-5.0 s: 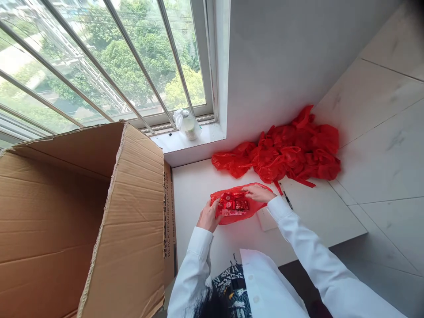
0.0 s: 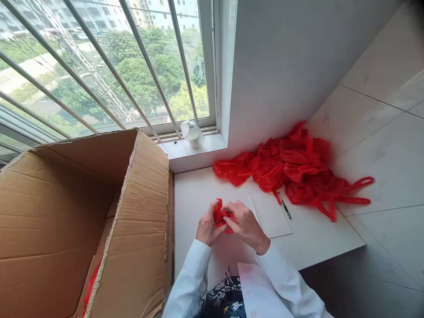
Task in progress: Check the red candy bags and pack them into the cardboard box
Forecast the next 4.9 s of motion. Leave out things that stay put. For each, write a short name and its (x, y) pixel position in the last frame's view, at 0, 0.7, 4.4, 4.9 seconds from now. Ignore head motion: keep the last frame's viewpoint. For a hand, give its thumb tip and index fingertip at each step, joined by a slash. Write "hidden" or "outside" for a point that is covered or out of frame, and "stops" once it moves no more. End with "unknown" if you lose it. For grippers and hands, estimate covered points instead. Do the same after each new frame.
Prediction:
left hand: (227, 223)/(220, 202) (220, 209)/(218, 213) (210, 268)/(214, 265) (232, 247)/(232, 244)
right hand: (227, 218)/(221, 216) (226, 220)/(226, 218) (248, 197)/(244, 193) (277, 194)/(274, 190)

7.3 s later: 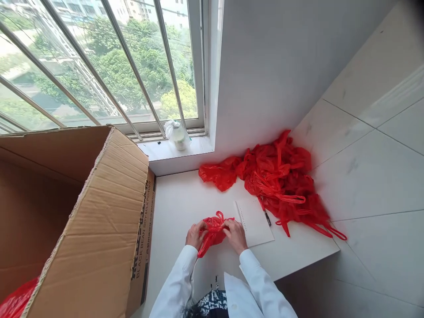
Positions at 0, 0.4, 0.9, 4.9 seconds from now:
red plastic candy bag: (213, 231) (217, 231) (217, 226) (226, 232)
left hand: (204, 230)/(206, 231) (203, 242)/(207, 228) (204, 225)/(206, 227) (217, 260)/(217, 259)
right hand: (227, 228)/(223, 229) (231, 234)/(227, 223) (239, 218)/(236, 217) unknown

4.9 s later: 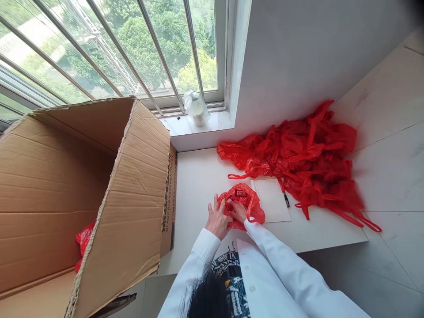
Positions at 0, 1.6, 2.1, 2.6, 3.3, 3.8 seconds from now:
red plastic candy bag: (241, 205) (233, 211) (228, 208) (227, 214) stops
left hand: (231, 226)/(231, 226) (214, 235)/(212, 232) (233, 213)/(238, 207) (229, 203)/(228, 211) (224, 209)/(230, 212) (209, 221)/(209, 224)

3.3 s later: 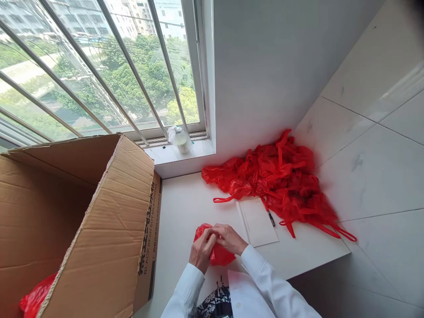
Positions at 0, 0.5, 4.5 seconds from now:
left hand: (210, 239)/(217, 241) (196, 255)/(197, 259) (204, 258)/(207, 257)
right hand: (215, 238)/(206, 238) (240, 235)/(238, 238) (277, 208)/(276, 206)

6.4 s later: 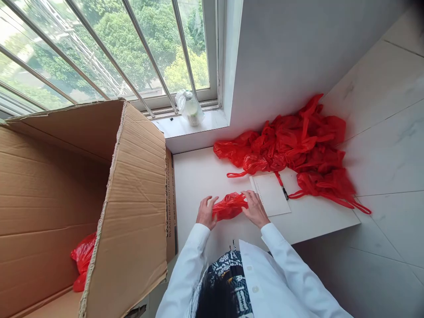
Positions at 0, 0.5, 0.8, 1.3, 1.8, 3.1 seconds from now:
left hand: (214, 215)/(219, 199) (212, 201)/(213, 202) (226, 215)/(227, 197) (210, 221)/(209, 219) (218, 213)/(215, 221) (204, 227)/(212, 222)
right hand: (244, 207)/(240, 194) (251, 192)/(251, 193) (246, 195)/(245, 195) (267, 199)/(267, 203) (262, 202)/(265, 210) (237, 211)/(232, 213)

